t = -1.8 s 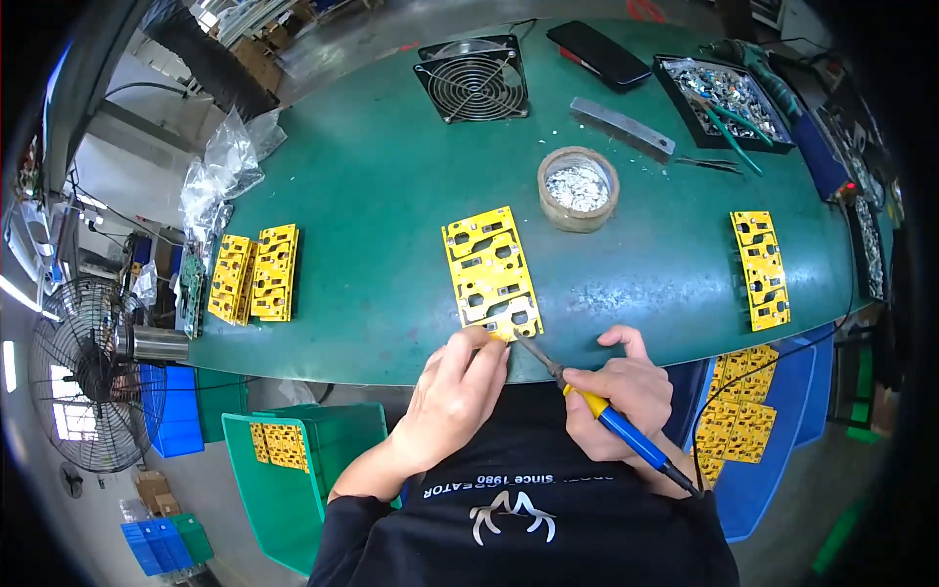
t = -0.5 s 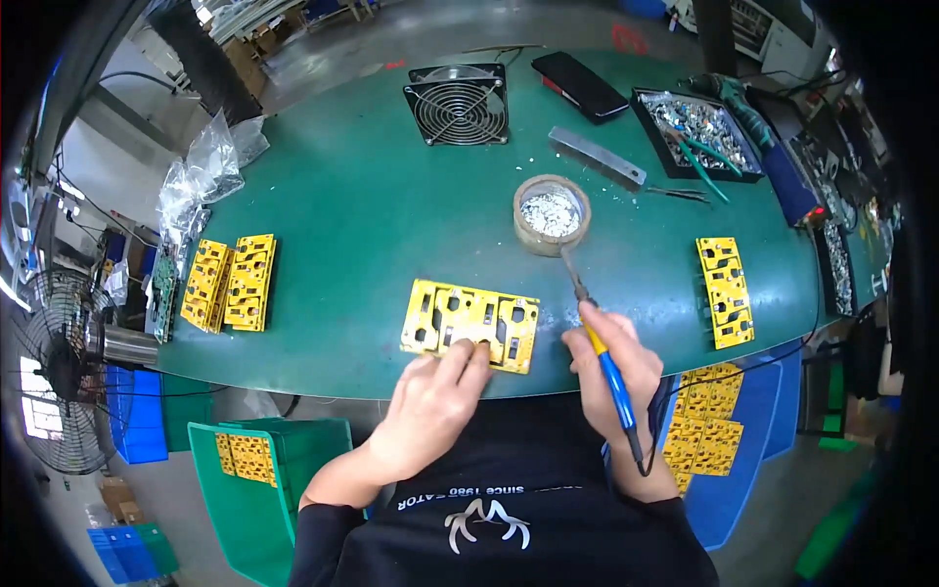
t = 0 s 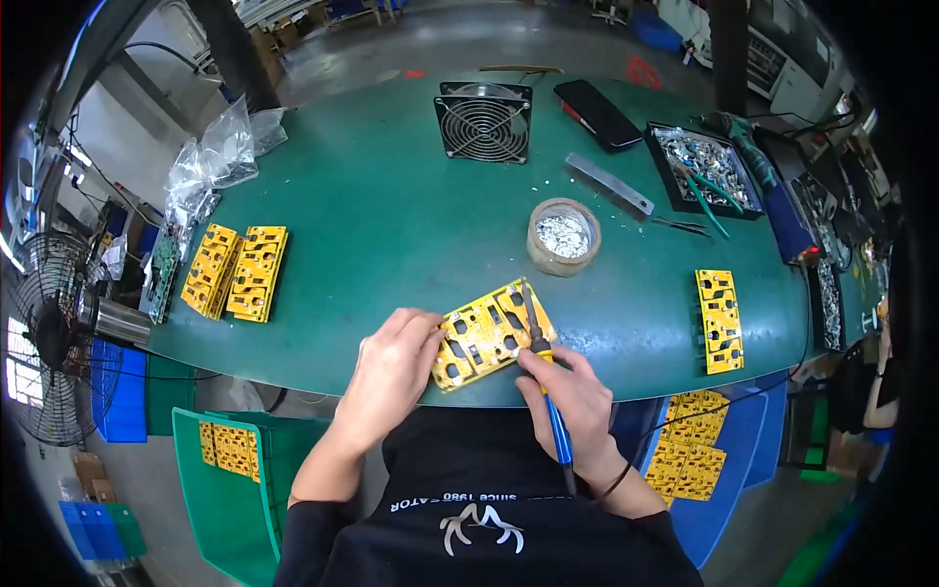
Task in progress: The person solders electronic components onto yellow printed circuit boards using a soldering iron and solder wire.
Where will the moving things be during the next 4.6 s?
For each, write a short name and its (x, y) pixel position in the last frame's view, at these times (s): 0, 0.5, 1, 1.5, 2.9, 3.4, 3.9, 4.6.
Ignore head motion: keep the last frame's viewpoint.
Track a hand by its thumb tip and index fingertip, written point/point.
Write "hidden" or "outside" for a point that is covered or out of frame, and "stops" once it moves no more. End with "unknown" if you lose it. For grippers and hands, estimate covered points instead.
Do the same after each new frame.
blue and yellow soldering iron: (547, 374) (536, 371) (600, 358) (567, 398) (554, 405) (576, 400) (578, 411) (561, 417)
yellow circuit board: (491, 335) (482, 331) (484, 331) (482, 331) (481, 331) (479, 331) (471, 297) (469, 299)
left hand: (440, 337)/(438, 324) (452, 372)/(448, 364) (468, 340)/(473, 330) (476, 345)/(482, 326) (451, 363)/(475, 318) (449, 368)/(475, 317) (447, 325)/(446, 311) (466, 373)/(469, 355)
right hand: (521, 382)/(525, 353) (514, 366)/(513, 337) (574, 335)/(594, 301) (535, 380)/(540, 358) (526, 385)/(529, 367) (545, 378)/(552, 360) (548, 391)/(550, 373) (532, 399)/(526, 384)

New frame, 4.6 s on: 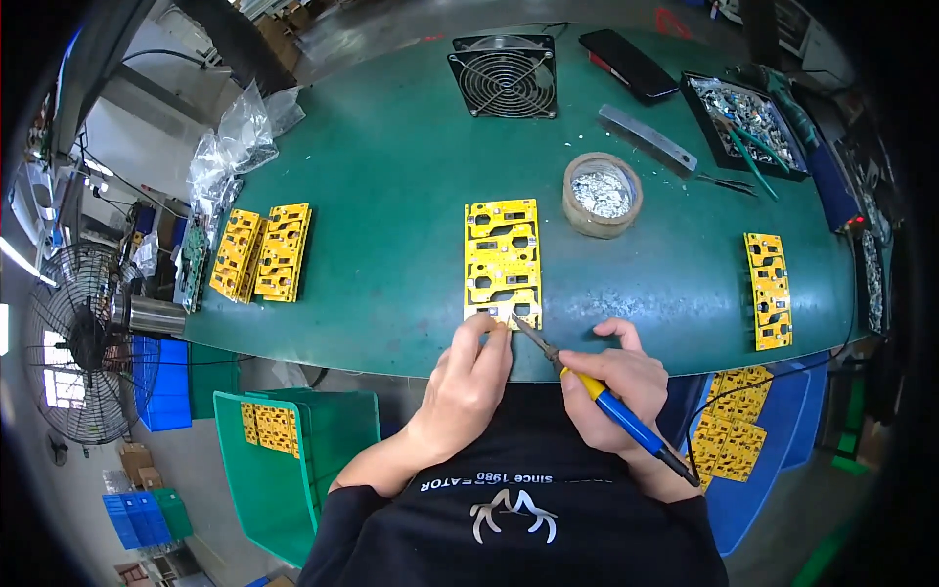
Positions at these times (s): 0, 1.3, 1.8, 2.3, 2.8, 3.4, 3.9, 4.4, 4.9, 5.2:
blue and yellow soldering iron: (602, 395) (604, 401) (608, 366) (549, 338) (742, 344) (788, 340) (749, 352) (565, 355) (617, 347) (634, 331)
yellow circuit board: (502, 266) (502, 264) (512, 304) (513, 305) (706, 271) (771, 291) stops
yellow circuit board: (283, 252) (283, 252) (283, 252) (279, 247) (262, 245) (350, 252) (459, 286) (510, 287) (516, 306) (515, 306)
left hand: (503, 345)/(505, 326) (473, 356)/(497, 312) (495, 352)/(504, 329) (283, 275)/(251, 266) (267, 265)/(236, 263) (341, 289)/(305, 265) (452, 346)/(414, 300) (481, 340)/(470, 312) (473, 328)/(470, 318) (495, 318)/(503, 311)
right hand: (571, 374)/(564, 358) (572, 379)/(567, 362) (561, 365)/(579, 326) (514, 373)/(542, 298) (691, 338)/(753, 294) (755, 333)/(802, 306) (706, 335)/(755, 305) (533, 375)/(544, 328) (589, 332)/(600, 301) (605, 314)/(623, 276)

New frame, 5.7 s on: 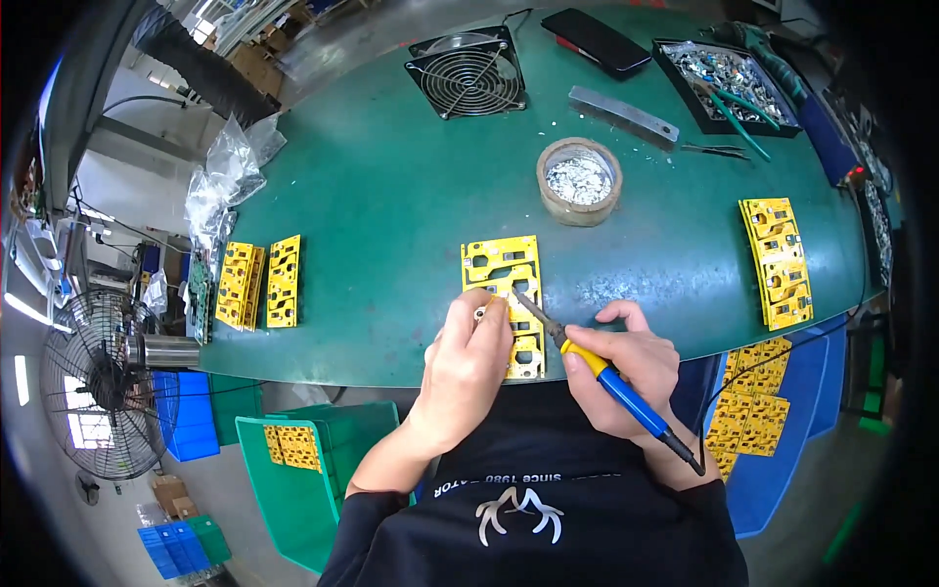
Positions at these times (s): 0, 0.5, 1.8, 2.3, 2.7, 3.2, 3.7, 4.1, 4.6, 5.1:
blue and yellow soldering iron: (605, 370) (600, 369) (613, 376) (603, 411) (600, 411) (593, 411) (591, 413) (590, 419) (629, 407) (637, 398)
yellow circuit board: (503, 307) (504, 306) (493, 281) (492, 279) (492, 279) (492, 281) (492, 278) (492, 278) (492, 304) (502, 311)
left hand: (501, 321)/(504, 303) (504, 321)/(506, 304) (481, 324)/(486, 269) (474, 354)/(475, 344) (493, 357)/(493, 344) (498, 360)/(498, 345) (473, 367)/(492, 329) (463, 373)/(495, 327) (522, 380)/(525, 346) (488, 279)/(495, 254)
right hand: (570, 357)/(572, 332) (565, 354)/(566, 333) (578, 363)/(577, 341) (572, 392)/(568, 379) (568, 393)/(563, 381) (561, 393)/(558, 379) (562, 393)/(557, 380) (559, 399)/(554, 388) (595, 383)/(596, 368) (607, 376)/(605, 356)

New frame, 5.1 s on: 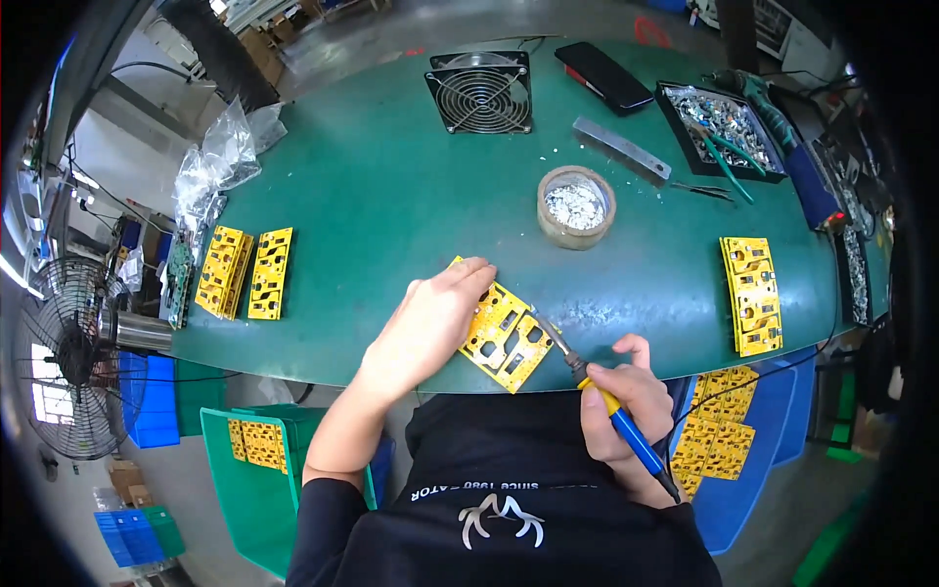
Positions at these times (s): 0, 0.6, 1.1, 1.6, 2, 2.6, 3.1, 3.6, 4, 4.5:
blue and yellow soldering iron: (616, 411) (612, 408) (601, 408) (601, 401) (598, 402) (596, 407) (596, 409) (594, 406) (590, 408) (588, 411)
yellow circuit board: (489, 323) (476, 344) (498, 331) (504, 322) (504, 323) (507, 333) stops
left hand: (478, 291)/(488, 267) (446, 328)/(441, 305) (471, 350)/(459, 339) (472, 349)/(467, 346) (474, 322)/(474, 316) (486, 348)/(492, 337) (501, 356)/(508, 331) (500, 361)/(509, 334) (490, 362)/(501, 323) (477, 376)/(503, 325)
right hand: (588, 390)/(588, 371) (584, 386)/(583, 367) (573, 387)/(573, 370) (575, 383)/(574, 364) (573, 383)/(572, 366) (568, 387)/(567, 369) (573, 390)/(570, 372) (565, 387)/(565, 369) stops

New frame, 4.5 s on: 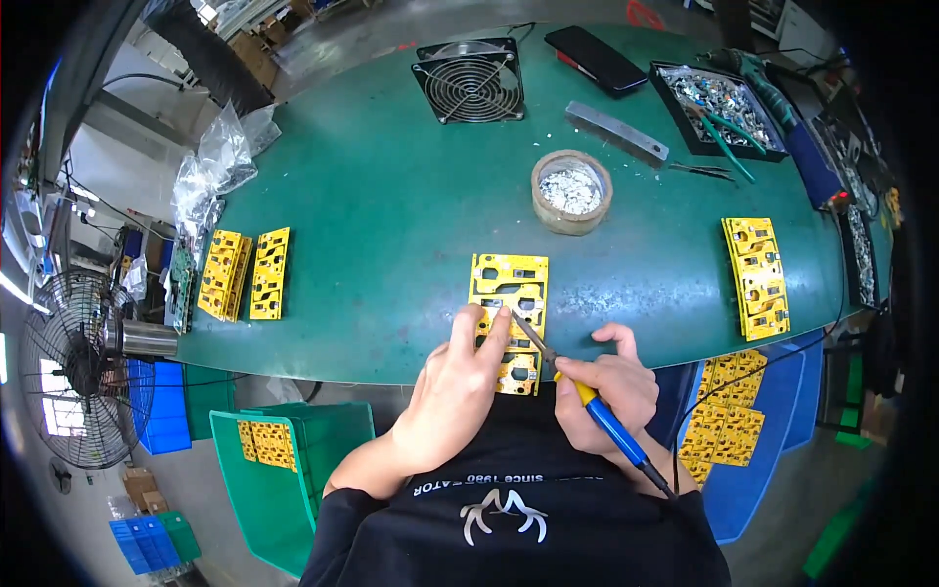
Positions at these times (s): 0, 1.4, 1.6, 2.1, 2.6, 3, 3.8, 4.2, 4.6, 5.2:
blue and yellow soldering iron: (591, 401) (590, 386) (588, 388) (605, 392) (603, 395) (597, 397) (594, 390) (590, 390) (589, 392) (610, 390)
yellow circuit board: (506, 323) (502, 312) (503, 312) (502, 311) (482, 266) stops
left hand: (479, 367)/(503, 315) (496, 324)/(498, 311) (496, 324)/(498, 311) (490, 372)/(483, 344) (489, 337)/(475, 312) (479, 346)/(476, 329) (493, 348)/(490, 327) (486, 341)/(483, 321) (471, 354)/(482, 314) (468, 357)/(483, 315)

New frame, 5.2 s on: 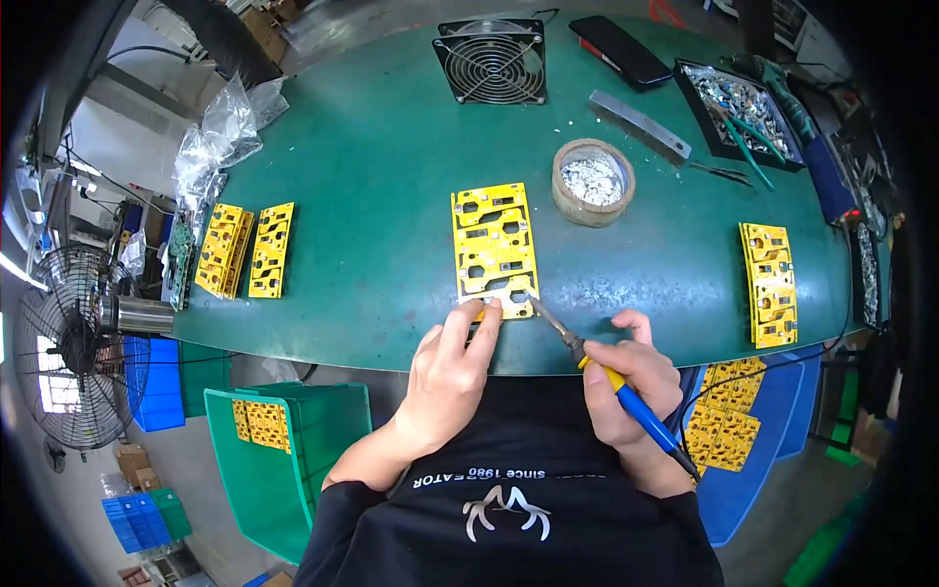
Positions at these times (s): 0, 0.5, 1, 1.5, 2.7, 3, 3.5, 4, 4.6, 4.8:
blue and yellow soldering iron: (622, 389) (655, 312) (581, 339) (594, 349) (811, 341) (800, 347) (722, 342) (595, 356) (573, 351) (613, 342)
yellow circuit board: (494, 252) (507, 285) (509, 292) (523, 299) (772, 281) stops
yellow circuit board: (270, 251) (270, 251) (270, 251) (270, 251) (270, 251) (270, 251) (287, 249) (499, 284) (508, 294) (504, 294)
thin solder wire: hidden hidden (489, 329) (515, 349) hidden hidden hidden hidden hidden hidden
left hand: (475, 346)/(494, 303) (523, 370)/(532, 346) (481, 342)/(485, 320) (500, 361)/(510, 338) (428, 320)/(428, 301) (292, 284)/(272, 276) (309, 289)/(287, 287) (494, 378)/(477, 329) (465, 342)/(457, 326) (462, 339)/(454, 332)
right hand: (590, 366)/(585, 347) (629, 290)/(642, 261) (524, 363)/(564, 295) (534, 375)/(576, 295) (785, 325)/(822, 303) (793, 330)/(815, 300) (692, 333)/(722, 286) (553, 359)/(567, 317) (536, 357)/(547, 316) (578, 324)/(589, 292)

